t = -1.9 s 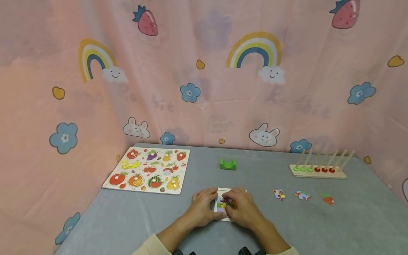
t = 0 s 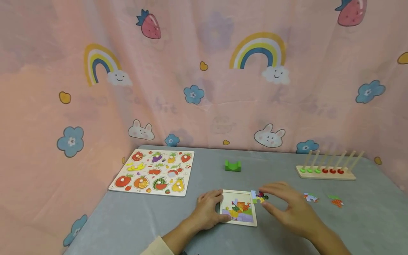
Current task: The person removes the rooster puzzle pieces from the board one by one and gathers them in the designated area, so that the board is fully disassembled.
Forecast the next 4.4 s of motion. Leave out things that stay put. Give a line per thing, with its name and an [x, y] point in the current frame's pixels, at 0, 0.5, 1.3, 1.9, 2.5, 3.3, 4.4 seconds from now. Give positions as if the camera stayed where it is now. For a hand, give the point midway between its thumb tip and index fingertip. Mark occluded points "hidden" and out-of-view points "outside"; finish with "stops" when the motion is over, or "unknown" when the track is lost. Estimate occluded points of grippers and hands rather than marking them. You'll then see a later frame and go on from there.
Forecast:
jigsaw piece with pale blue, green, yellow and dark red patches: [259, 197] [279, 200] [295, 208] [294, 216] [294, 218] stops
right hand: [264, 196] [283, 199] [301, 208] [300, 213] [299, 215] [298, 198] [261, 181]

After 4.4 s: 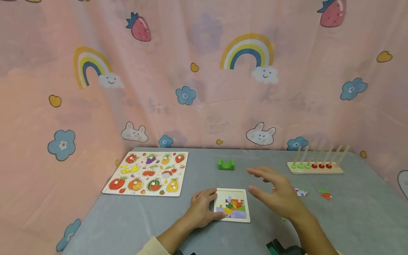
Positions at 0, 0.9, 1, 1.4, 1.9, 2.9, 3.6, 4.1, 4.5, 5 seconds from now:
jigsaw piece with rooster's green and orange body: [229, 203] [229, 203] [229, 203] [229, 203] [229, 203] [229, 201] [229, 198] [234, 194] [241, 191] [259, 191]
right hand: [252, 178] [236, 189] [236, 191] [234, 196] [234, 200] [236, 199] [236, 195] [241, 191] [249, 189] [265, 188]

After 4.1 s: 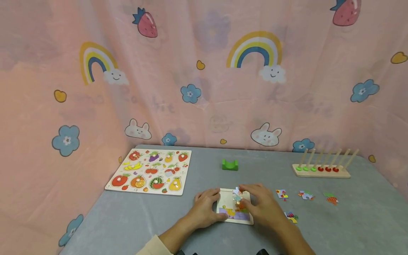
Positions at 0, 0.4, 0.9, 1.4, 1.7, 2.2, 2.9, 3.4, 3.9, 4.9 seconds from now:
jigsaw piece with rooster's green and orange body: [238, 195] [245, 192] [264, 193] [283, 196] [294, 201] [308, 204] [315, 214] [315, 217] stops
right hand: [244, 193] [253, 191] [270, 191] [291, 194] [301, 199] [315, 203] [319, 211] [319, 214] [320, 209] [278, 182]

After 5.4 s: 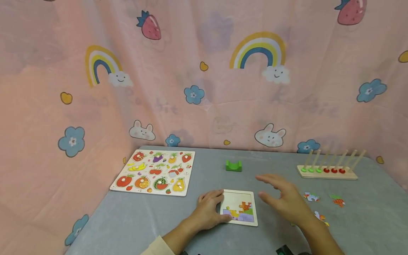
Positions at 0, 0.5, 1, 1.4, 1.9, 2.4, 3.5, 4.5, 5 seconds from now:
jigsaw piece with orange rooster tail: [245, 206] [245, 206] [245, 206] [245, 206] [246, 206] [245, 205] [248, 197] [277, 194] [295, 193]
right hand: [261, 184] [252, 190] [248, 199] [247, 203] [247, 206] [250, 205] [254, 194] [284, 192] [303, 192]

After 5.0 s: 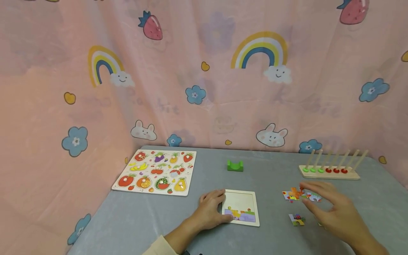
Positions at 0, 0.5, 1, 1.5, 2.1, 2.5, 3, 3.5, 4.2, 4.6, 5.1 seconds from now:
jigsaw piece with orange rooster tail: [297, 193] [320, 200] [339, 208] [349, 215] [348, 220] [350, 221] stops
right hand: [304, 192] [326, 196] [343, 203] [357, 208] [356, 216] [357, 217] [355, 201] [329, 192] [280, 195] [261, 195] [246, 195]

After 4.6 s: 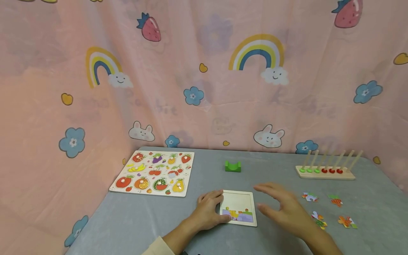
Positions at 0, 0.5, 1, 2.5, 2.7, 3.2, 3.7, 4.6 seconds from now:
lavender corner jigsaw piece: [227, 212] [227, 212] [227, 212] [227, 212] [227, 213] [226, 211] [228, 210] [249, 204]
right hand: [258, 195] [244, 195] [236, 201] [236, 209] [236, 209] [233, 209] [234, 207] [257, 201]

